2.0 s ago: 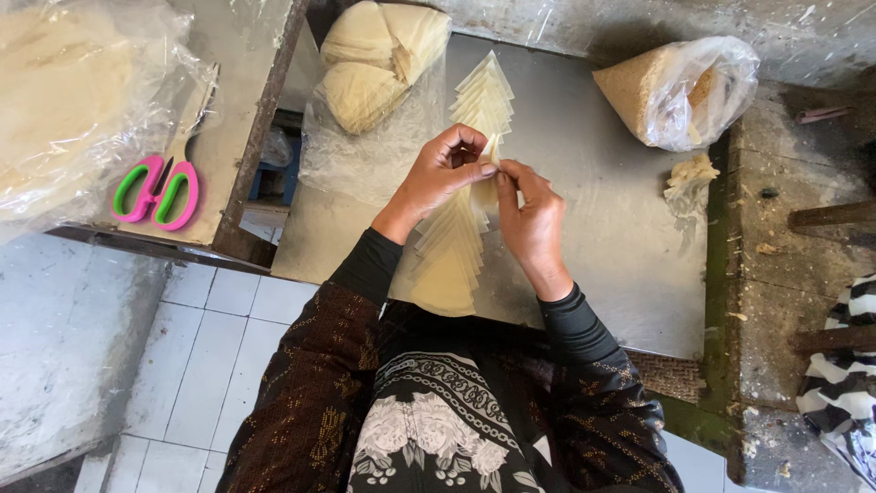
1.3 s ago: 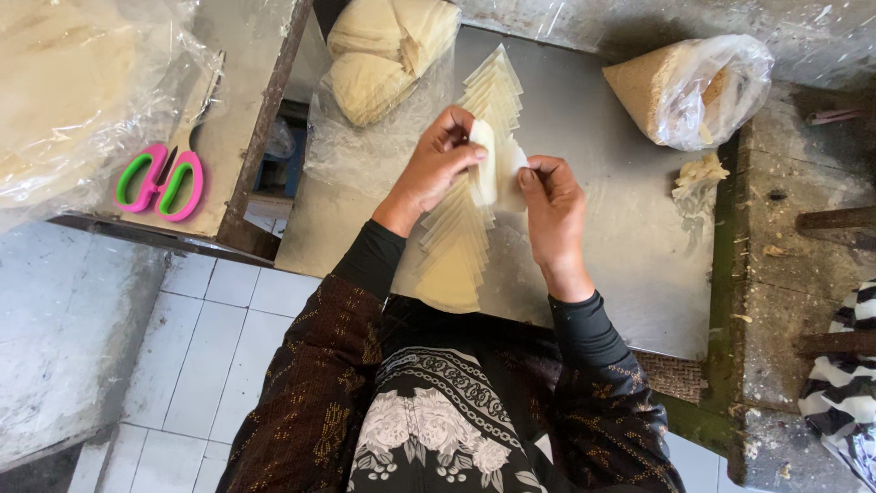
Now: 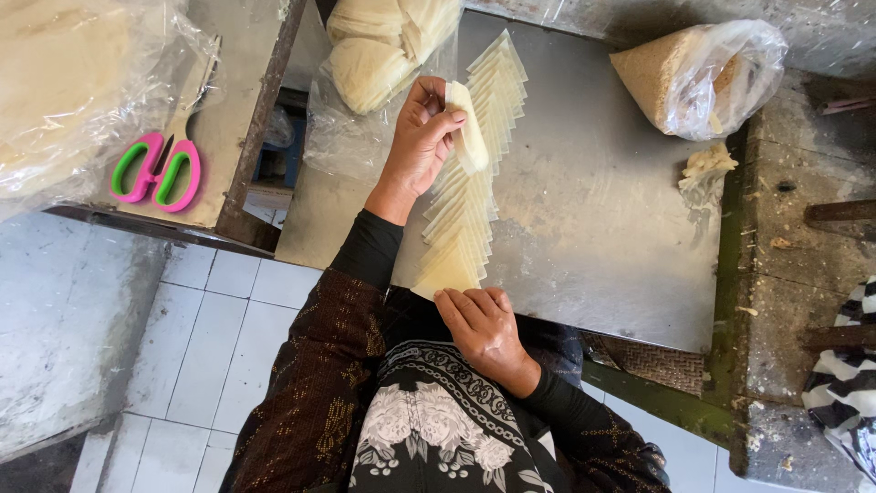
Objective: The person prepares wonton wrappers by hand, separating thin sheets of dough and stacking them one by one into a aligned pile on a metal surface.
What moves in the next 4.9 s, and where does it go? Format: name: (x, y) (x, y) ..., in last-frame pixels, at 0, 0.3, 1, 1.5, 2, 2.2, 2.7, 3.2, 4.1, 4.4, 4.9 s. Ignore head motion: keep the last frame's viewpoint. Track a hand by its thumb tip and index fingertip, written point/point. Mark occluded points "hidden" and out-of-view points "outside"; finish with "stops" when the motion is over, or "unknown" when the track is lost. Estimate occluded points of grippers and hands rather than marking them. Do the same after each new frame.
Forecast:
small stack of triangular wrappers: (467, 127) (468, 128) (486, 139) (479, 146) (472, 132) (471, 136) (477, 135) (478, 135) (469, 133) stops
thin triangular wrapper: hidden hidden hidden (519, 144) (581, 63) (568, 73) (565, 75) (585, 58) stops
thin triangular wrapper: hidden hidden hidden hidden hidden hidden hidden hidden (612, 45) (565, 88) (563, 88)
left hand: (460, 115)/(445, 95) (462, 118)/(447, 97) (488, 134)/(479, 115) (481, 135)/(470, 118) (468, 120)/(458, 104) (468, 124)/(458, 107) (472, 122)/(460, 108) (474, 119)/(465, 110) (465, 114)/(454, 102) stops
right hand: (448, 314)/(441, 291) (437, 315)/(440, 292) (484, 157)/(500, 129) (518, 137)/(513, 132) (582, 74)/(575, 65) (567, 94)/(561, 89) (562, 100)/(558, 88) (480, 153)/(489, 119) (619, 68)/(618, 59) (578, 96)/(572, 90) (564, 105)/(558, 100)

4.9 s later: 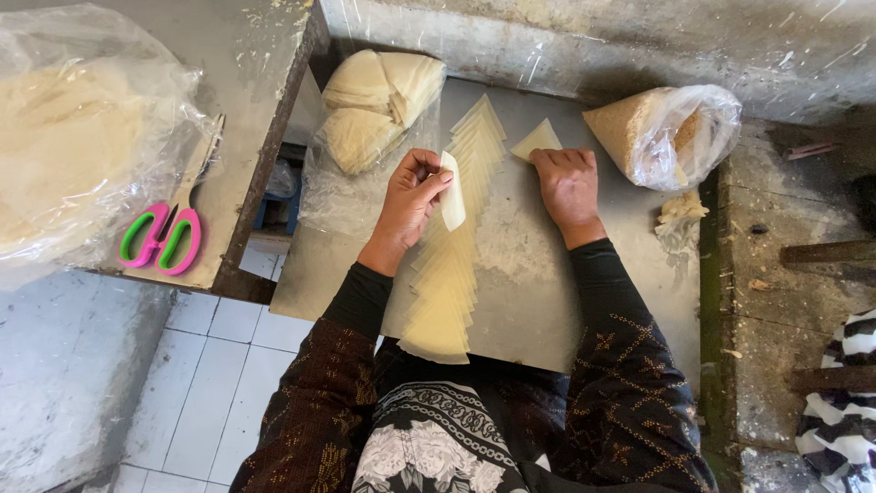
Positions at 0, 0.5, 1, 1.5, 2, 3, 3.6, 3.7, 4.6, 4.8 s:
small stack of triangular wrappers: (452, 192) (452, 192) (463, 188) (465, 180) (466, 179) (469, 185) (466, 193) (465, 194) (457, 187) (456, 187)
thin triangular wrapper: hidden hidden hidden hidden hidden hidden (483, 184) (483, 179) (541, 154) (543, 155)
left hand: (447, 175)/(435, 167) (448, 176)/(438, 167) (450, 175)/(443, 167) (453, 176)/(456, 163) (461, 183)/(459, 172) (464, 190)/(463, 185) (455, 175)/(457, 175) (454, 175)/(456, 172) (444, 168)/(446, 168) (444, 167)/(446, 168)
right hand: (541, 161)/(535, 157) (541, 164)/(535, 160) (469, 193)/(473, 169) (476, 186)/(475, 170) (466, 198)/(470, 179) (475, 187)/(473, 187) (492, 174)/(487, 170) (481, 184)/(478, 174) (543, 168)/(539, 168) (527, 177)/(527, 180)

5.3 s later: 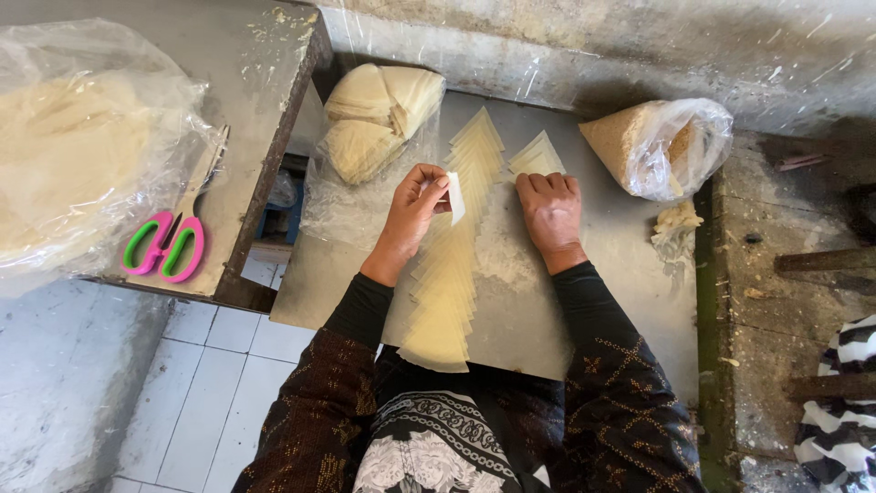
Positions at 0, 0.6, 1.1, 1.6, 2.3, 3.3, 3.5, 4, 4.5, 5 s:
small stack of triangular wrappers: (456, 199) (458, 201) (460, 204) (460, 205) (464, 205) (494, 189) (576, 151) (542, 163) stops
right hand: (526, 187)/(526, 187) (528, 187)/(523, 177) (532, 181)/(530, 177) (530, 179)/(529, 179) (460, 226)/(467, 194) (514, 184)/(512, 177) (590, 157)/(595, 153) (542, 186)/(541, 182) (538, 189)/(537, 186) (527, 189)/(534, 186)

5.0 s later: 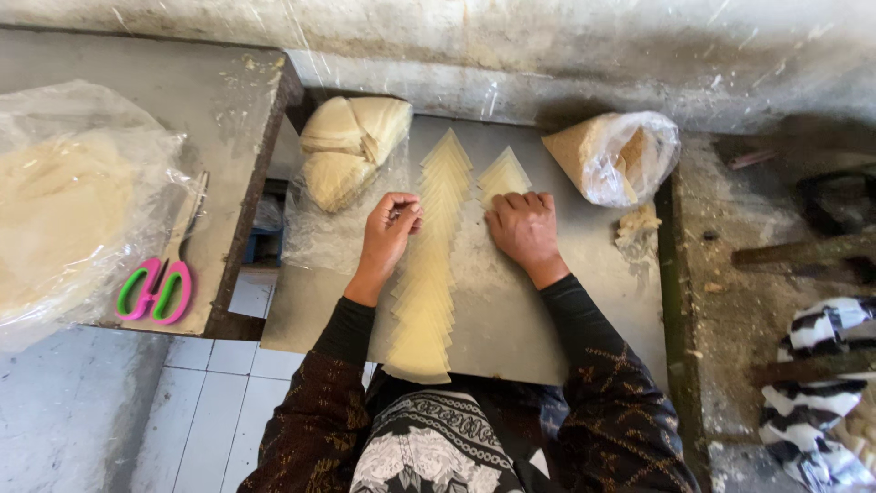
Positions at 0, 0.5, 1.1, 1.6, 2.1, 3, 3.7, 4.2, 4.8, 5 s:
small stack of triangular wrappers: (504, 185) (506, 202) stops
left hand: (416, 206)/(417, 203) (402, 206)/(401, 201) (407, 329)/(400, 309) (412, 328)/(407, 308) (418, 328)/(408, 308) (411, 327)/(408, 308) (412, 325)/(407, 312) (415, 320)/(414, 294) stops
right hand: (491, 211)/(498, 208) (624, 233)/(610, 214) (643, 273)/(640, 237) (650, 271)/(635, 242) (648, 269)/(631, 239) (459, 344)/(432, 326) (454, 346)/(429, 320) (452, 344)/(434, 318) (459, 340)/(428, 327) (455, 342)/(424, 328)

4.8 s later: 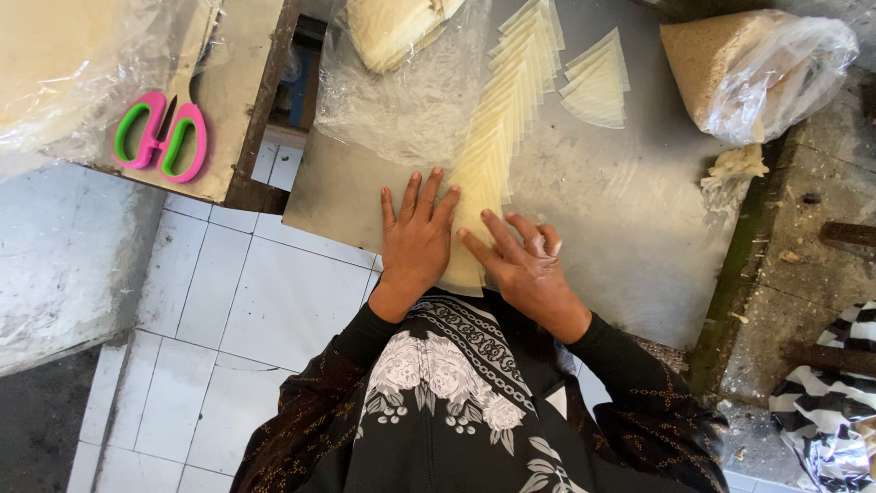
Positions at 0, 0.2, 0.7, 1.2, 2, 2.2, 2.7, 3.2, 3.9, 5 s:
left hand: (451, 219)/(454, 188) (447, 221)/(454, 187) (447, 215)/(456, 187) (464, 171)/(471, 139) (462, 176)/(471, 143) stops
right hand: (498, 253)/(466, 232) (491, 254)/(461, 232) (500, 229)/(467, 205) (506, 219)/(470, 199) (522, 189)/(483, 163) (534, 178)/(503, 145) (751, 221)/(740, 174) (727, 215)/(728, 171) (697, 189)/(677, 176) (516, 189)/(502, 159)

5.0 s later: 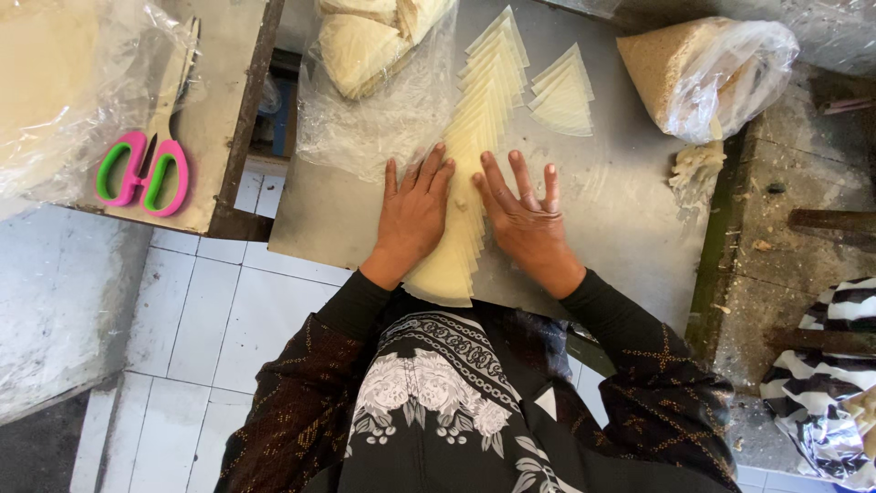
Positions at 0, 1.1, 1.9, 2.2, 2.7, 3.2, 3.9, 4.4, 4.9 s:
left hand: (441, 193)/(448, 160) (441, 190)/(448, 160) (453, 140)/(457, 114) stops
right hand: (496, 201)/(480, 173) (499, 176)/(465, 158) (507, 153)/(468, 144) (511, 140)/(470, 130) (526, 123)/(482, 106) (532, 126)/(512, 89) (706, 220)/(712, 172) (706, 212)/(697, 188) (512, 183)/(495, 145)

